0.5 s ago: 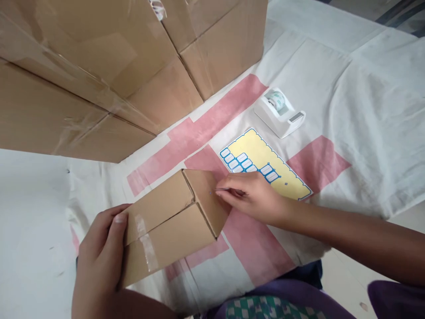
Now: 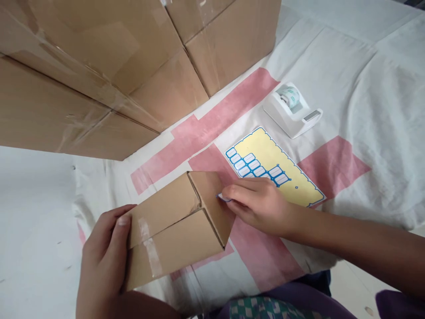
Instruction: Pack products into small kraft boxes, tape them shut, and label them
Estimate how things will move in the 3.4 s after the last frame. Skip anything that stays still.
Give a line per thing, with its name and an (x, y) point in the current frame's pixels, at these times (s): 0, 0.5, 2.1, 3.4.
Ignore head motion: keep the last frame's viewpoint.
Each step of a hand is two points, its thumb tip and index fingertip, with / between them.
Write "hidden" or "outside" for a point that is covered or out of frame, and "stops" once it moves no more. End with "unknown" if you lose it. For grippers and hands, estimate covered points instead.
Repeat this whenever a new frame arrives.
small blue-edged label sticker: (224, 197) hidden (246, 232) (220, 202)
right hand: (228, 196)/(225, 202) (228, 201)/(220, 202) (254, 222)/(256, 233) (240, 239)/(219, 216)

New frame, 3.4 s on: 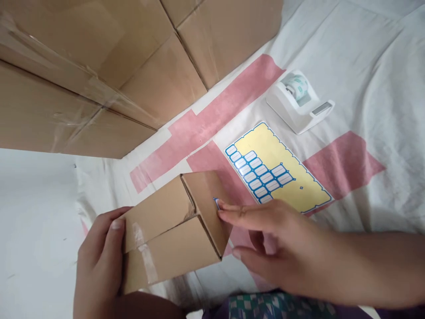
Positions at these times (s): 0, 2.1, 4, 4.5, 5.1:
small taped kraft box: (174, 230) outside outside stops
small kraft box with notched flaps: hidden hidden (7, 110) outside outside
white and yellow product pouches: hidden hidden (39, 122) (81, 230) outside
small blue-edged label sticker: (218, 205) hidden hidden hidden outside
right hand: (240, 245)/(216, 221) outside (38, 141)/(19, 124) outside unknown

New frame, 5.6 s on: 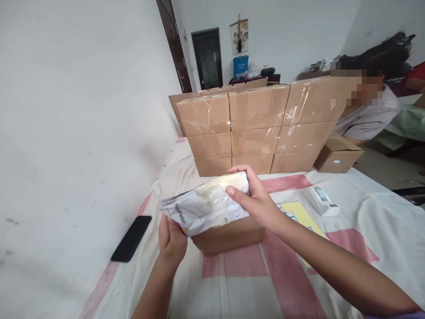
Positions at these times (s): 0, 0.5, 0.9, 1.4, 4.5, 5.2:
small kraft box with notched flaps: (227, 233) (226, 228) (224, 222) (227, 218) (221, 218) (221, 218)
white and yellow product pouches: (206, 204) (216, 196) (220, 220) (226, 220) hidden hidden
left hand: (171, 211)/(182, 209) (191, 212)/(192, 198) (188, 212)/(187, 198) (196, 242)/(189, 213) (267, 263)/(276, 257) (329, 215)/(320, 189)
right hand: (226, 187)/(228, 177) (234, 184)/(229, 183) (236, 204)/(233, 210) (251, 226)/(247, 208) (323, 203)/(337, 205) (325, 198)/(332, 202)

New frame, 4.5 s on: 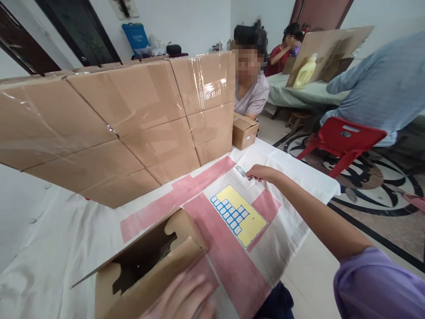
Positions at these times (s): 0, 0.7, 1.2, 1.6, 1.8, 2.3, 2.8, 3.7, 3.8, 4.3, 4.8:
small kraft box with notched flaps: (147, 264) (147, 264) (147, 264) (147, 264) (147, 264) (147, 264) (147, 264) (163, 253) (160, 248) (166, 245) (168, 249)
strip of clear tape: hidden hidden (252, 177) (256, 183) (257, 182) hidden hidden (177, 261) (160, 255) (143, 249) (140, 242)
left hand: (207, 293)/(211, 288) (251, 186)/(240, 167) (251, 186)/(243, 170) (251, 185)/(239, 167) (251, 185)/(239, 167) (252, 186)/(240, 167) (251, 187)/(240, 168) (142, 269)/(127, 242) (150, 263)/(144, 241) (139, 252)/(149, 240) (143, 251)/(146, 232)
right hand: (245, 179)/(253, 177) (245, 174)/(249, 176) (254, 177)/(261, 182) (256, 183)/(263, 189) (257, 183)/(265, 189) (257, 186)/(263, 191) (261, 189)/(265, 194) (183, 261)/(193, 273) (165, 263)/(174, 274) (149, 257)/(149, 255) (151, 250)/(150, 251)

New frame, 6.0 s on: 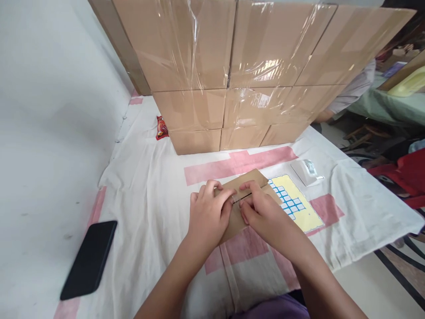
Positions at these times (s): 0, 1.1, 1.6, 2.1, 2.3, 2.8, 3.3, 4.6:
small kraft box with notched flaps: (238, 204) (238, 203) (240, 205) (247, 204) (248, 206) (253, 207) (273, 206) (273, 206)
yellow sheet of blue-edged labels: (294, 203) (294, 203) (294, 203) (294, 203) (294, 203) (294, 203) (298, 207) (298, 213)
left hand: (227, 198)/(236, 192) (218, 200)/(234, 197) (228, 213)/(234, 197) (242, 223)/(238, 205) (241, 226)/(237, 204) (232, 226)/(241, 207) (307, 259)/(312, 249) (302, 218)/(282, 191)
right hand: (245, 204)/(238, 195) (253, 216)/(243, 213) (275, 244)/(241, 213) (270, 240)/(243, 215) (273, 249)/(248, 224) (319, 184)/(311, 188) (306, 182)/(300, 180) (305, 198)/(291, 191)

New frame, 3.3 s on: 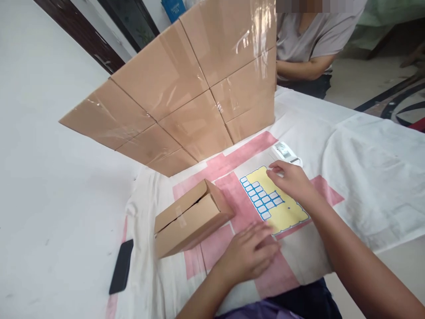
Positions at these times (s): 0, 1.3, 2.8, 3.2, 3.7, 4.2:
yellow sheet of blue-edged labels: (272, 200) (267, 208) (254, 202) (254, 201) stops
left hand: (271, 261)/(279, 249) (270, 215)/(241, 189) (256, 209)/(251, 213) (255, 210)/(252, 213) stops
right hand: (269, 171)/(268, 169) (254, 194)/(248, 188) (257, 208)/(252, 208) stops

